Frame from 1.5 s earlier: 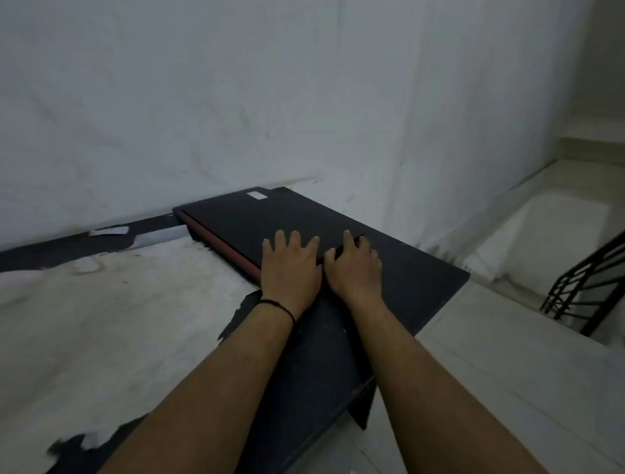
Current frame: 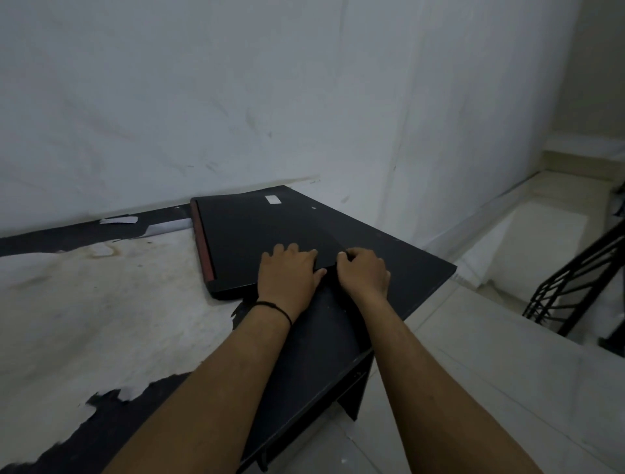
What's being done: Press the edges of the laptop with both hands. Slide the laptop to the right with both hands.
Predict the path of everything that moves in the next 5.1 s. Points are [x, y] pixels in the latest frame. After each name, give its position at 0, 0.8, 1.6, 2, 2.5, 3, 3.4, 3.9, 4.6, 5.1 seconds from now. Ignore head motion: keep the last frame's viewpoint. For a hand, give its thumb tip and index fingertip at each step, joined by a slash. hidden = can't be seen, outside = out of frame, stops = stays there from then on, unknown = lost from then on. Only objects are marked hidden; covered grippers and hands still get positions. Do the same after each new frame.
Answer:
black laptop with red hinge and white sticker: [259, 237] [232, 250] [231, 251] [219, 261] [197, 267] [197, 268] [203, 294] stops
left hand: [324, 267]/[313, 249] [274, 305]/[268, 269] [297, 303]/[273, 265] [272, 325]/[254, 297] [304, 261]/[286, 247] [297, 261]/[290, 252] [295, 300]/[285, 264] [289, 319]/[274, 287] [271, 303]/[274, 270] [238, 317]/[243, 268]
right hand: [345, 251]/[342, 256] [296, 287]/[306, 311] [299, 252]/[294, 271] [287, 268]/[291, 289] [300, 223]/[313, 226] [301, 227]/[314, 222] [325, 254]/[338, 243] [354, 265]/[354, 250] [317, 285]/[313, 255] [311, 294]/[291, 256]

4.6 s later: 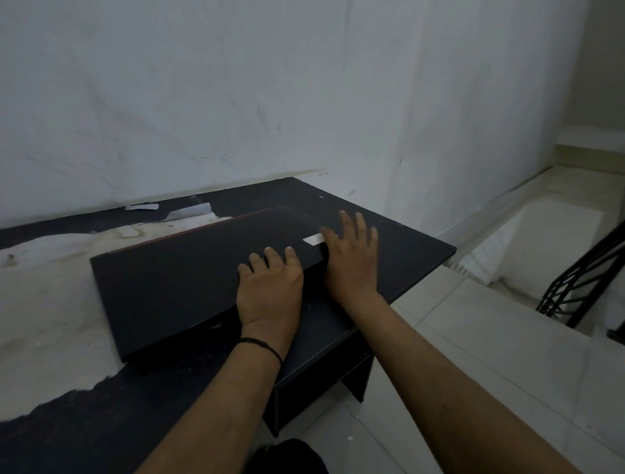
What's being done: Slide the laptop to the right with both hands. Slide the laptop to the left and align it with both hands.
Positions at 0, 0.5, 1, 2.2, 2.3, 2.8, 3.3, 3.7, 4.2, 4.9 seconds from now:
black laptop with red hinge and white sticker: [219, 271] [222, 267] [217, 250] outside outside outside outside outside outside outside
left hand: [282, 275]/[284, 247] [253, 286]/[257, 243] [195, 302]/[210, 274] outside outside outside outside outside outside outside
right hand: [324, 262]/[320, 235] [318, 271]/[300, 236] [304, 266]/[281, 239] [94, 384]/[68, 341] [87, 400]/[71, 346] outside/[56, 353] outside/[47, 364] outside/[51, 367] [66, 386]/[150, 320] [54, 449]/[122, 369]

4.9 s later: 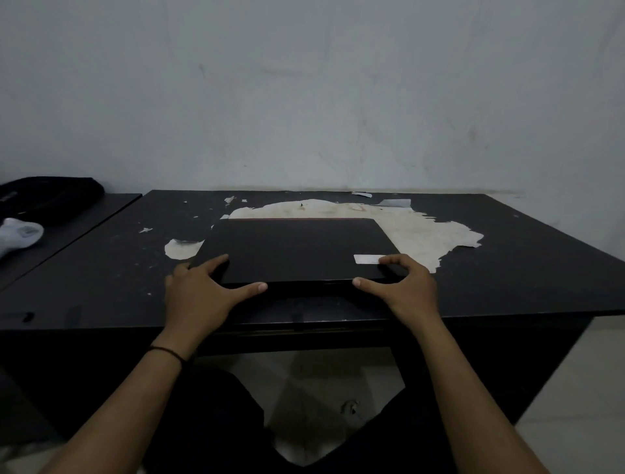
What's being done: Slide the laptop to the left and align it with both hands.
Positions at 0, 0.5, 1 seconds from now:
left hand: [263, 284]/[226, 256] [262, 301]/[222, 268] [262, 302]/[222, 269]
right hand: [355, 281]/[379, 264] [358, 297]/[383, 276] [355, 300]/[380, 271]

